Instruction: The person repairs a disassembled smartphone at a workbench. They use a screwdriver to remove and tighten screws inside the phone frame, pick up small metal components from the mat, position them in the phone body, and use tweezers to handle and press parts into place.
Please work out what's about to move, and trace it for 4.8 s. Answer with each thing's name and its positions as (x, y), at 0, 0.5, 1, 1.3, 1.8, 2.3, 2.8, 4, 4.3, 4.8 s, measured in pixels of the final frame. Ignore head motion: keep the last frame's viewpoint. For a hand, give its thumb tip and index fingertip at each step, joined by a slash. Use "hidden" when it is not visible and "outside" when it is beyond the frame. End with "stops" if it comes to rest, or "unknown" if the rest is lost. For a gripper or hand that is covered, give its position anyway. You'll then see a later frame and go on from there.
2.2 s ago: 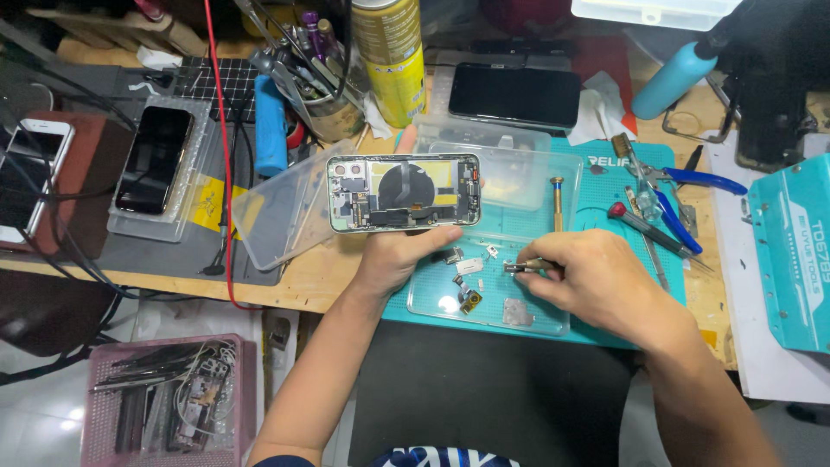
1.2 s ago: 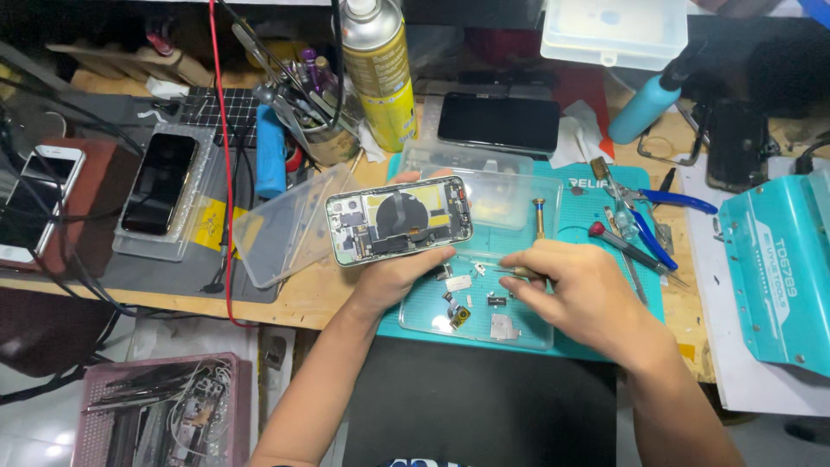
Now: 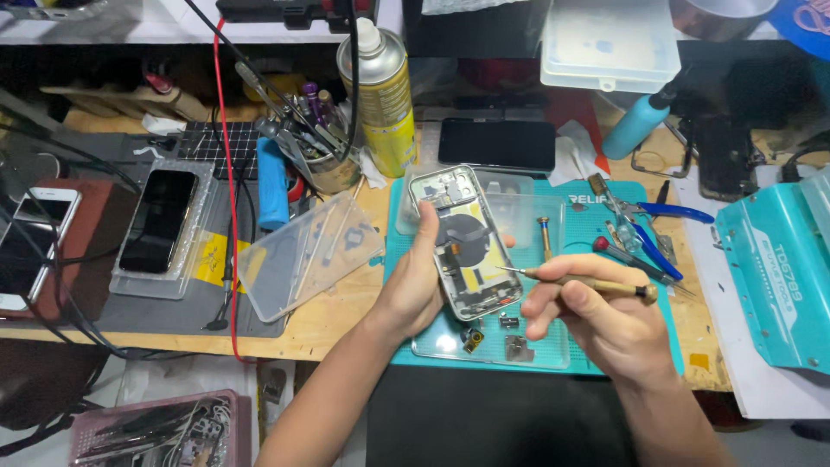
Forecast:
opened smartphone frame: (466, 243) (491, 241) (493, 238) (521, 252) (542, 257) (547, 257) (542, 252) (533, 255) (525, 248) (522, 251)
bronze precision screwdriver: (587, 283) (574, 317) (579, 320) (592, 362) (591, 365) (589, 360) (587, 353) (580, 357) (576, 351) (575, 353)
left hand: (420, 206)/(489, 213) (478, 274)/(487, 222) (479, 280)/(487, 227) (492, 310)/(506, 257) (502, 315)/(520, 275) (504, 307)/(522, 282) (498, 302)/(519, 276) (495, 303)/(517, 276) (493, 296)/(511, 263) (490, 302)/(508, 271)
right hand: (568, 293)/(542, 265) (545, 296)/(534, 266) (550, 318)/(544, 285) (546, 343)/(546, 322) (547, 344)/(552, 322) (543, 337)/(551, 319) (544, 331)/(546, 309) (534, 330)/(538, 313) (534, 325)/(536, 308) (528, 327)/(533, 312)

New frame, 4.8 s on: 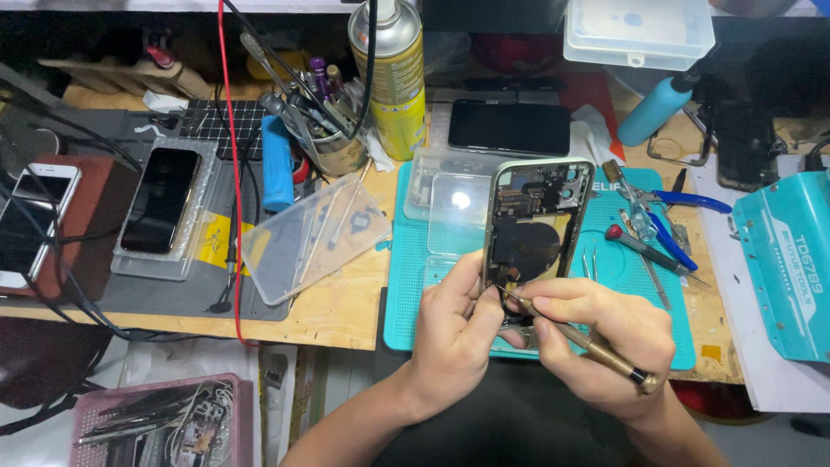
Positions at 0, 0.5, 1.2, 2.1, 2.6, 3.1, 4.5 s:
opened smartphone frame: (533, 239) (526, 241) (500, 235) (511, 236) (499, 226) (480, 210) (484, 251)
bronze precision screwdriver: (586, 342) (578, 335) (670, 339) (554, 258) (658, 297) (620, 292) (566, 277)
left hand: (499, 290)/(518, 259) (496, 284)/(512, 250) (472, 270)/(491, 234) (503, 306)/(517, 245) (490, 283)/(501, 234) (460, 230)/(474, 205) (491, 288)/(505, 260)
right hand: (538, 315)/(543, 300) (530, 314)/(535, 294) (688, 297)/(634, 282) (519, 268)/(519, 247) (660, 243)/(595, 266) (628, 249)/(568, 265) (524, 265)/(532, 260)

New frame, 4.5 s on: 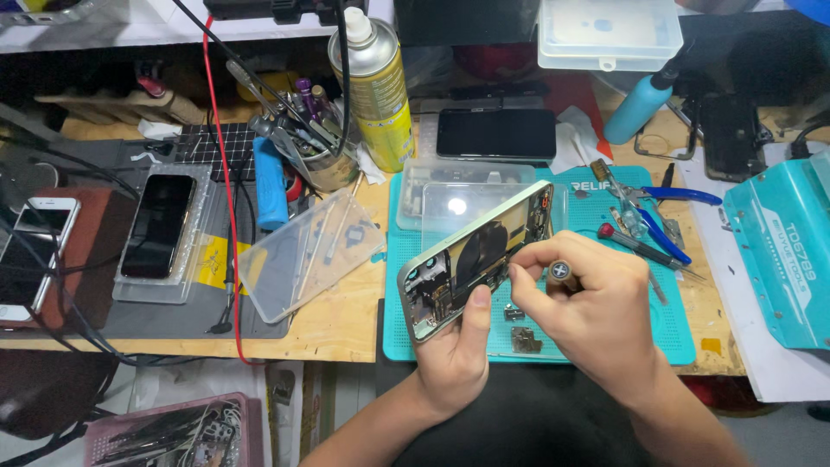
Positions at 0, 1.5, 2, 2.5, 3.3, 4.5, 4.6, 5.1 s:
opened smartphone frame: (476, 257) (452, 234) (475, 225) (487, 220) (447, 234) (452, 236) (448, 236) (448, 243)
bronze precision screwdriver: (559, 278) (608, 284) (592, 281) (609, 260) (572, 295) (566, 302) stops
curved metal tweezers: hidden hidden hidden (606, 254) (530, 291) (527, 297) stops
left hand: (486, 293)/(498, 265) (447, 265)/(473, 244) (472, 247)/(498, 237) (488, 244)/(510, 232) (452, 272)/(458, 247) (463, 275)/(472, 261) (460, 272)/(471, 262) (462, 281)/(467, 262)
right hand: (517, 268)/(524, 263) (562, 262)/(556, 244) (580, 277)/(583, 257) (593, 267)/(604, 260) (537, 313)/(544, 285) (533, 317)/(546, 293) stops

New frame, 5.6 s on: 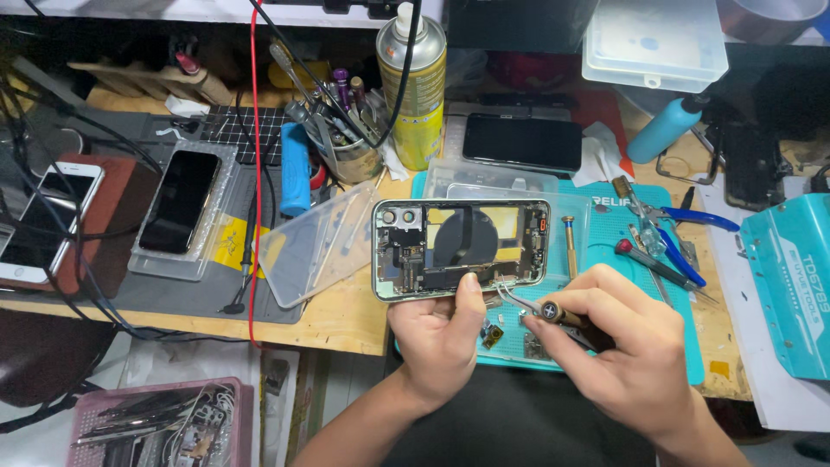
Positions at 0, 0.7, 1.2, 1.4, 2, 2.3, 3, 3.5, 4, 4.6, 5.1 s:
opened smartphone frame: (460, 248) (466, 249) (489, 251) (493, 250) (499, 251) (498, 257) (511, 260) stops
bronze precision screwdriver: (571, 322) (619, 312) (574, 297) (573, 296) (571, 298) (570, 306) hidden hidden (566, 299) stops
curved metal tweezers: (534, 309) (590, 297) (543, 283) (543, 284) (543, 283) (539, 296) (536, 289) (537, 286) (543, 283) (539, 282) (539, 291)
left hand: (474, 283)/(479, 268) (477, 285)/(484, 265) (492, 291)/(503, 275) (493, 287)/(506, 272) (491, 270)/(510, 259) (496, 262)/(503, 255) (502, 272)/(506, 263) (505, 272)/(509, 269) (507, 270)/(513, 261) (514, 273)/(518, 258) (507, 272)/(509, 260)
right hand: (535, 321)/(548, 307) (555, 309)/(570, 280) (522, 301)/(517, 268) (527, 310)/(530, 284) (526, 309)/(531, 282) (529, 318)/(530, 295) (523, 296)/(536, 287) (528, 291)/(545, 285) (542, 296)/(543, 276) (547, 298)/(543, 280) (543, 303)/(534, 282)

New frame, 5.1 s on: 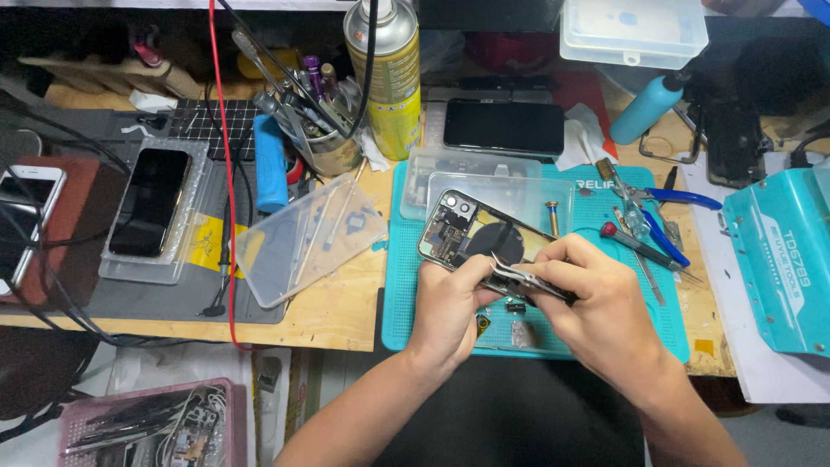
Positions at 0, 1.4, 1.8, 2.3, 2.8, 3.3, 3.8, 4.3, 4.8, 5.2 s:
opened smartphone frame: (497, 246) (496, 288) (497, 197) (496, 265) (492, 273) (478, 277) (473, 282) (468, 281) (475, 274) (474, 265)
bronze precision screwdriver: (552, 289) (607, 252) (595, 258) (595, 275) hidden hidden hidden hidden hidden hidden
curved metal tweezers: (524, 278) (596, 220) (619, 201) (572, 268) (514, 291) (500, 301) (494, 305) (488, 307) (493, 291) (485, 285)
left hand: (492, 260)/(494, 247) (528, 229)/(541, 250) (505, 256)/(478, 132) (508, 319)/(496, 191) (501, 303)/(500, 218) (483, 269)/(491, 266) (478, 268)/(483, 265) (473, 268)/(477, 265) (457, 264)/(443, 252) (475, 252)/(462, 241)
right hand: (529, 289)/(519, 268) (559, 231)/(547, 213) (574, 217)/(561, 192) (544, 270)/(548, 217) (510, 293)/(522, 231) (494, 295)/(516, 240) (494, 297)/(514, 248) (483, 296)/(506, 253) (493, 280)/(513, 256) (491, 276)/(509, 257)

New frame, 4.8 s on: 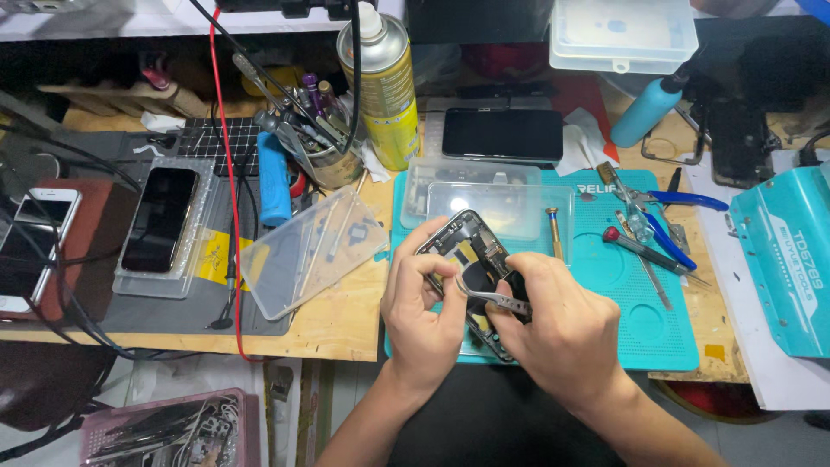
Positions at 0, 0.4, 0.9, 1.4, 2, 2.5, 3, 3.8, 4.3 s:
opened smartphone frame: (477, 282) (476, 273) (474, 266) (466, 266) (466, 265) (473, 270) (474, 294) (487, 265) (505, 197)
curved metal tweezers: (495, 298) (488, 292) (485, 279) (478, 282) (481, 284) (506, 273) (539, 252) (563, 226) (590, 198)
left hand: (459, 271)/(445, 261) (477, 259)/(463, 249) (478, 254)/(469, 246) (469, 248)/(456, 247) (462, 242)/(449, 234) (463, 249)/(448, 218) (463, 255)/(456, 253) (498, 278)/(499, 238) (470, 278)/(478, 221)
right hand: (496, 287)/(514, 263) (493, 283)/(510, 264) (489, 280)/(508, 263) (479, 281)/(501, 268) (482, 282)/(505, 272) (499, 277)/(521, 263) (502, 277)/(502, 259) (526, 251)/(527, 251) (552, 214)/(557, 229)

